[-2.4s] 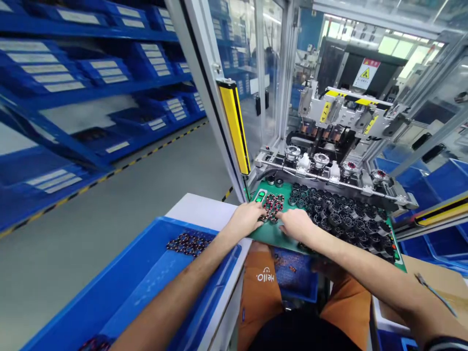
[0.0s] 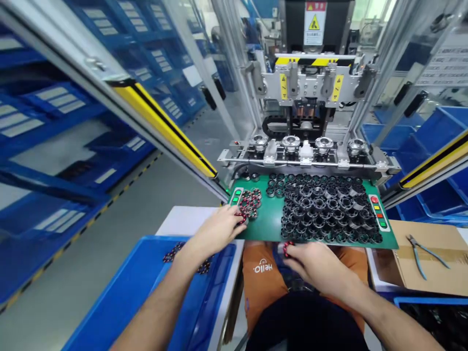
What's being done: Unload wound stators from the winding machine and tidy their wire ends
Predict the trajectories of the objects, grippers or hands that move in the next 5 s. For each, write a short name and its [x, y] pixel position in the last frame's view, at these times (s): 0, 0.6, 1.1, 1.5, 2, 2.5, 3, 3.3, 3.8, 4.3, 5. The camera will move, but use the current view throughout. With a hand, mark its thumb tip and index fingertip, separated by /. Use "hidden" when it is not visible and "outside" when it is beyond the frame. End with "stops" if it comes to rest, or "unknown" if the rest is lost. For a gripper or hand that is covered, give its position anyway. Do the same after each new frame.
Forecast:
copper-wound stator: [287, 251] [248, 223] stops
unwound black and silver stator core: hidden hidden hidden [245, 201] [289, 255] [262, 234] [271, 236] [273, 233] [268, 231] [274, 234] [274, 223]
unwound black and silver stator core: hidden hidden hidden [265, 196] [317, 252] [392, 247] [400, 241] [396, 239] [403, 243] [396, 240] [409, 226]
left hand: [247, 225]/[243, 229] [247, 208]/[249, 203] [268, 191]/[268, 190] [258, 205]/[250, 200] [298, 273]/[294, 245] [269, 242]/[260, 223] [279, 240]/[270, 225] [281, 236]/[273, 223] [277, 235]/[270, 223] [281, 237]/[276, 225] [280, 226]/[275, 211]
right hand: [286, 260]/[289, 265] [264, 201]/[267, 200] [271, 188]/[274, 190] [264, 204]/[268, 200] [309, 275]/[312, 237] [386, 256]/[388, 236] [396, 242]/[401, 235] [392, 241]/[398, 233] [400, 243]/[407, 238] [392, 244]/[400, 236] [400, 229]/[409, 220]

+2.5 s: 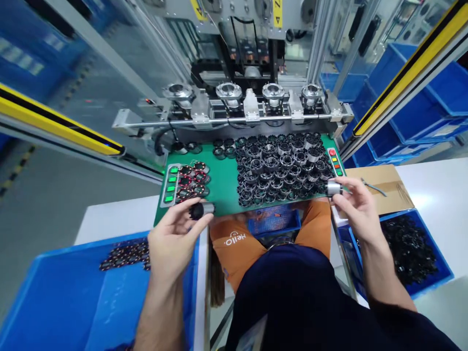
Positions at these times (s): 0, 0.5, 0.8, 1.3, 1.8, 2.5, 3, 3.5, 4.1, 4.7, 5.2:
unwound black and silver stator core: [201, 210] [220, 209] [222, 206] [215, 205] [225, 206] [212, 194] [262, 65] [268, 82] [273, 90] stops
unwound black and silver stator core: [336, 188] [349, 184] [346, 184] [352, 185] [346, 185] [355, 170] [323, 67] [311, 80] [307, 87] [311, 91] [311, 91]
unwound black and silver stator core: hidden hidden hidden hidden hidden hidden hidden hidden hidden [207, 145] [175, 155]
left hand: [211, 215]/[196, 198] [230, 211]/[218, 198] [233, 206]/[222, 195] [227, 207]/[217, 196] [233, 207]/[225, 197] [223, 196]/[210, 179] [270, 78]/[270, 55] [271, 91]/[272, 78] [275, 102]/[278, 81] [215, 149]/[210, 145] [188, 160]/[180, 159]
right hand: [331, 198]/[333, 179] [346, 186]/[351, 179] [343, 186]/[348, 179] [349, 186]/[355, 181] [343, 189]/[350, 180] [348, 173]/[355, 164] [321, 79]/[318, 65] [313, 90]/[306, 81] [311, 101]/[306, 77] [248, 110]/[245, 108] [205, 160]/[211, 150]

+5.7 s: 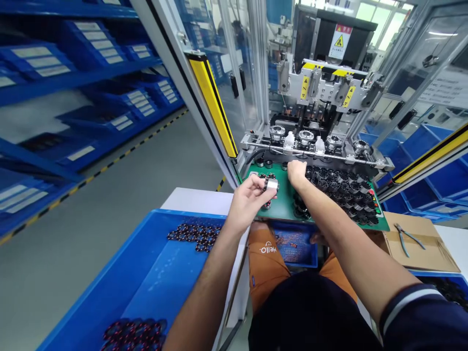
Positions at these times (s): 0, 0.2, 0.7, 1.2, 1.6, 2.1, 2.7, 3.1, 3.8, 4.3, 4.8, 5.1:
unwound black and silver stator core: [270, 184] [269, 192] [273, 207] [287, 206] [289, 204] [288, 206] [292, 208] [293, 208] [282, 119] [275, 125] [276, 124] [279, 129]
unwound black and silver stator core: hidden hidden [308, 194] [403, 212] [390, 221] [387, 222] [387, 222] [391, 222] [327, 126] [305, 130] [304, 130] [303, 133]
left hand: [276, 190]/[264, 188] [275, 200]/[265, 185] [280, 211]/[272, 202] [294, 209]/[288, 202] [297, 206]/[289, 199] [295, 209]/[287, 201] [297, 211]/[292, 203] [299, 211]/[293, 203] [286, 125]/[279, 114] [276, 130]/[269, 122] [276, 128]/[269, 122] [280, 138]/[281, 124]
right hand: [285, 174]/[290, 168] [283, 175]/[288, 169] [311, 200]/[318, 195] [401, 218]/[410, 206] [386, 221]/[390, 216] [384, 222]/[391, 219] [385, 221]/[390, 217] [386, 221]/[392, 217] [329, 130]/[327, 120] [304, 136]/[303, 128] [302, 136]/[303, 128] [305, 147]/[301, 129]

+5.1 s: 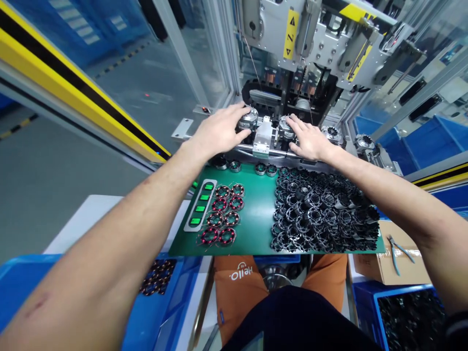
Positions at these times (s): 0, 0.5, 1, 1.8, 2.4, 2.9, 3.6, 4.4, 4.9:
copper-wound stator: [227, 236] [227, 236] [227, 236] [227, 236] [228, 259] [277, 289] [330, 321] [335, 320] [329, 335]
left hand: [251, 132]/[251, 107] [252, 130]/[252, 110] [252, 128]/[252, 110] [237, 257]/[231, 243] [253, 293]/[230, 278] unknown
right hand: [291, 146]/[286, 118] [285, 140]/[287, 118] [345, 138]/[346, 121] [387, 239]/[388, 225] [385, 243]/[377, 231] [385, 243]/[378, 233] [338, 339]/[329, 308] [340, 345]/[339, 313] [335, 350]/[328, 314]

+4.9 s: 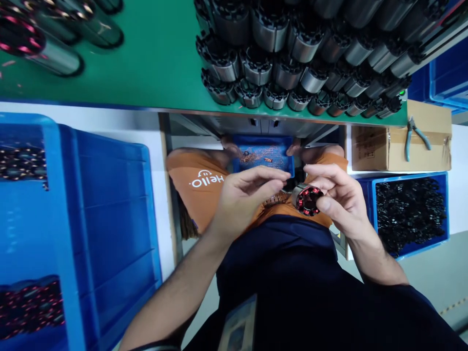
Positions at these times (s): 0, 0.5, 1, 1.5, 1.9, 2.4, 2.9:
copper-wound stator: [308, 199] [318, 195] [297, 199] [297, 203] [284, 190] [288, 191] [284, 195]
left hand: [285, 183]/[284, 183] [278, 184]/[278, 187] [308, 214]/[299, 166] [304, 214]/[306, 188] [300, 195]/[296, 174] [308, 197]/[299, 177] [305, 200]/[287, 183]
right hand: [315, 206]/[307, 170] [323, 201]/[315, 161] [302, 208]/[298, 159] [306, 194]/[308, 190] [306, 202]/[312, 185] [306, 195]/[309, 192] [292, 194]/[289, 185]

